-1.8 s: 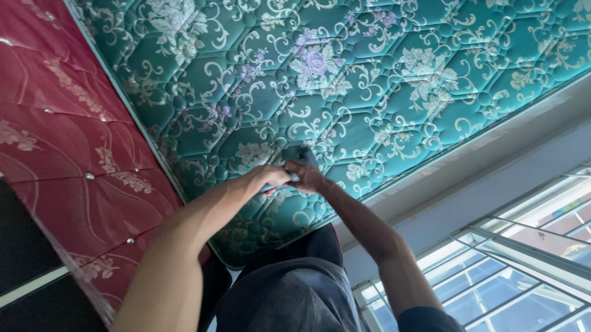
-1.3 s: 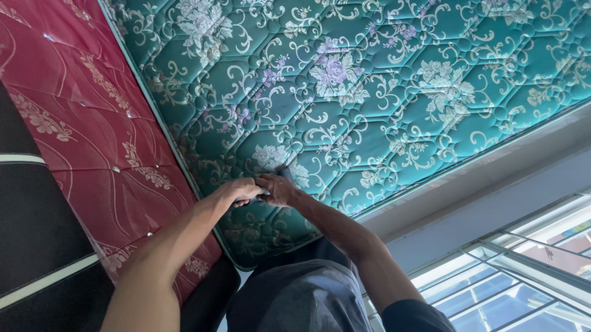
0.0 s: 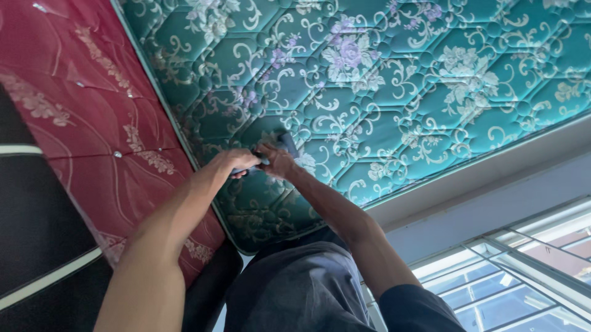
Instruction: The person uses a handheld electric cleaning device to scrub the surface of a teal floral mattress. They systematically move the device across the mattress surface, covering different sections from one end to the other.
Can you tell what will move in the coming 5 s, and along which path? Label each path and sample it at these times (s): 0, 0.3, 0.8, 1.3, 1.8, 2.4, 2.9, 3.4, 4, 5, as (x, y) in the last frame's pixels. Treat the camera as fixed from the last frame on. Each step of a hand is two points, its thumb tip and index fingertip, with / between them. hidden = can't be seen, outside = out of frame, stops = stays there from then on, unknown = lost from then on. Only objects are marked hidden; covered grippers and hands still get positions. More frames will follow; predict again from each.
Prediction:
gray handheld electric cleaner: (271, 154) (267, 155) (359, 118) (312, 108) (263, 119) (367, 72) (303, 81) (275, 88) (348, 52) (301, 52)
left hand: (262, 161)/(250, 172) (255, 163)/(241, 175) (344, 131)/(335, 129) (297, 124)/(290, 126) (245, 132)/(238, 139) (354, 87)/(343, 86) (287, 92)/(279, 105) (259, 98)/(254, 111) (333, 69)/(324, 71) (284, 68)/(275, 71)
right hand: (257, 167)/(255, 150) (254, 169)/(248, 153) (344, 135)/(341, 117) (298, 127)/(294, 109) (245, 138)/(241, 123) (353, 89)/(353, 72) (285, 100)/(283, 82) (259, 106)/(255, 91) (333, 76)/(331, 55) (285, 71)/(281, 54)

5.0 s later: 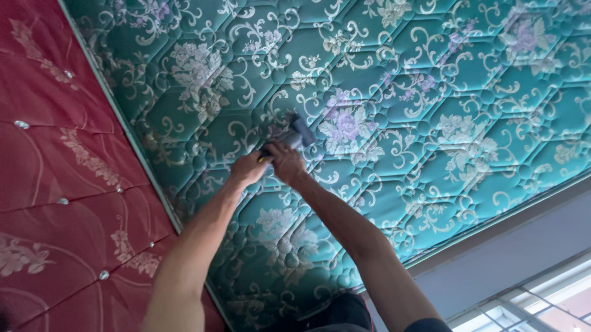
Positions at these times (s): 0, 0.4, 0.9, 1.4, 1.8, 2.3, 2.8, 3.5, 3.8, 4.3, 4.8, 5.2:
gray handheld electric cleaner: (287, 141) (331, 100) (248, 119) (303, 87) (321, 97) (284, 154) (365, 150) (325, 189) (313, 206) (389, 186) (369, 202) (336, 232)
left hand: (271, 159)/(262, 158) (316, 116)/(309, 115) (224, 131)/(214, 135) (283, 98)/(274, 99) (303, 112)/(295, 112) (265, 170)/(258, 172) (351, 162)/(342, 159) (310, 201)/(297, 211) (296, 217)/(285, 229) (377, 199)/(368, 205) (359, 215)/(347, 223) (322, 237)/(310, 254)
right hand: (273, 161)/(267, 146) (317, 118)/(313, 101) (227, 137)/(223, 125) (286, 108)/(284, 89) (303, 116)/(301, 102) (267, 173)/(264, 158) (349, 165)/(348, 153) (306, 205)/(305, 191) (298, 225)/(295, 211) (372, 203)/(370, 189) (354, 219)/(353, 202) (321, 249)/(318, 232)

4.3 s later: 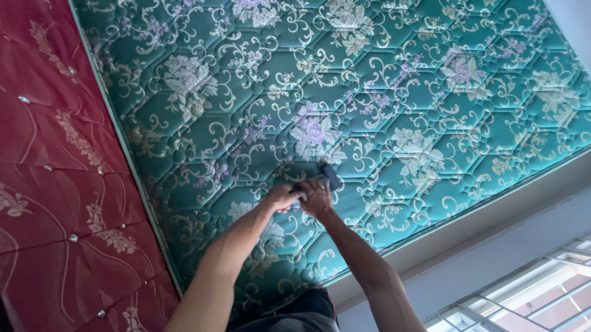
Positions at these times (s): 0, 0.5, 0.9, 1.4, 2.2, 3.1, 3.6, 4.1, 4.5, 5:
gray handheld electric cleaner: (315, 183) (299, 199) (264, 225) (334, 213) (296, 242) (343, 233) (347, 236) (292, 258) (331, 247) (384, 233)
left hand: (303, 193)/(297, 201) (287, 210)/(277, 218) (250, 228)/(236, 246) (324, 220)/(307, 231) (282, 255)/(267, 271) (331, 249)/(325, 254) (336, 244)/(321, 254) (275, 263)/(260, 281) (313, 255)/(300, 269) (369, 246)/(360, 245)
right hand: (300, 198)/(298, 185) (284, 215)/(285, 199) (249, 242)/(247, 224) (318, 224)/(324, 207) (279, 262)/(277, 248) (331, 254)/(329, 239) (330, 253)/(331, 238) (271, 276)/(271, 258) (313, 265)/(312, 249) (372, 254)/(370, 238)

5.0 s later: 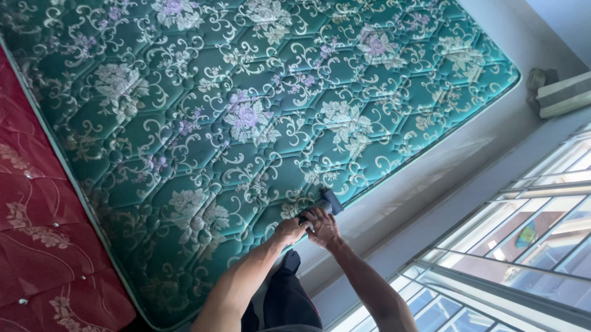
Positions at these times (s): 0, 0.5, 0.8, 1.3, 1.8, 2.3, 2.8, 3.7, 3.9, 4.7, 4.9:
gray handheld electric cleaner: (318, 207) (277, 234) (224, 271) (218, 274) (271, 237) (198, 283) (187, 295) (317, 214) (305, 217) (298, 213) (318, 205)
left hand: (309, 224)/(303, 226) (262, 253)/(261, 254) (205, 284)/(193, 302) (199, 288)/(187, 306) (263, 254)/(253, 263) (181, 292)/(165, 316) (170, 301)/(157, 324) (305, 230)/(297, 230) (285, 238)/(290, 232) (281, 236)/(285, 230) (302, 222)/(295, 224)
right hand: (307, 229)/(302, 215) (262, 256)/(260, 240) (204, 295)/(201, 277) (198, 297)/(195, 279) (258, 261)/(254, 244) (177, 308)/(173, 288) (170, 319)/(167, 304) (305, 236)/(300, 220) (290, 236)/(287, 221) (282, 235)/(278, 221) (304, 225)/(300, 210)

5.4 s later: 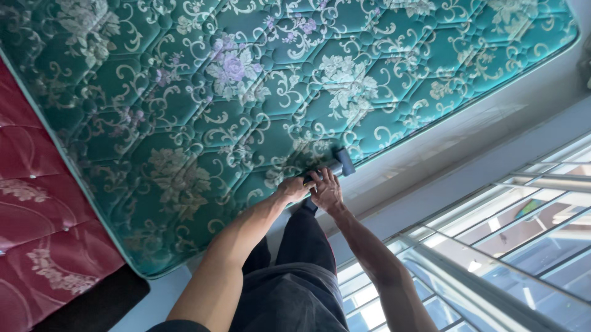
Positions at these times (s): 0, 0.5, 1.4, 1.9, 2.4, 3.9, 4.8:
gray handheld electric cleaner: (328, 170) (268, 204) (352, 163) (328, 174) (265, 193) (301, 160) (315, 138)
left hand: (309, 190)/(314, 184) (243, 223)/(251, 215) (332, 180)/(332, 174) (311, 188)/(307, 182) (246, 210)/(239, 216) (284, 178)/(285, 171) (299, 156)/(294, 155)
right hand: (312, 189)/(308, 173) (246, 227)/(241, 211) (333, 182)/(332, 168) (311, 194)/(309, 178) (247, 220)/(240, 205) (284, 178)/(281, 165) (300, 161)/(295, 144)

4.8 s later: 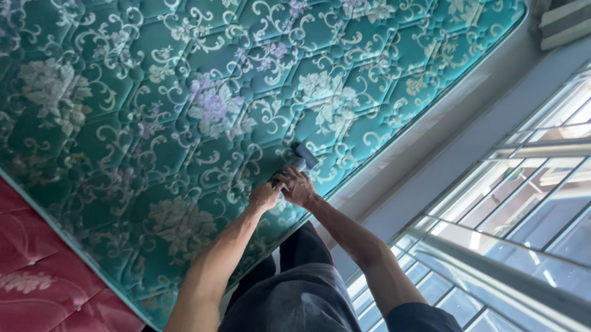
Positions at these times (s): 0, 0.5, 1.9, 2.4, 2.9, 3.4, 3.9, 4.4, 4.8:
gray handheld electric cleaner: (294, 166) (321, 137) (315, 112) (287, 132) (244, 162) (296, 105) (289, 107) (227, 164) (237, 147)
left hand: (282, 186)/(278, 186) (317, 150)/(301, 156) (308, 130)/(299, 140) (273, 157)/(274, 157) (231, 176)/(227, 191) (284, 127)/(279, 131) (280, 128)/(275, 129) (219, 182)/(217, 194) (229, 165)/(226, 174)
right hand: (285, 192)/(275, 177) (317, 155)/(309, 141) (306, 134)/(300, 120) (273, 153)/(268, 142) (234, 185)/(227, 173) (282, 125)/(277, 111) (276, 126)/(271, 112) (218, 188)/(207, 178) (229, 170)/(218, 160)

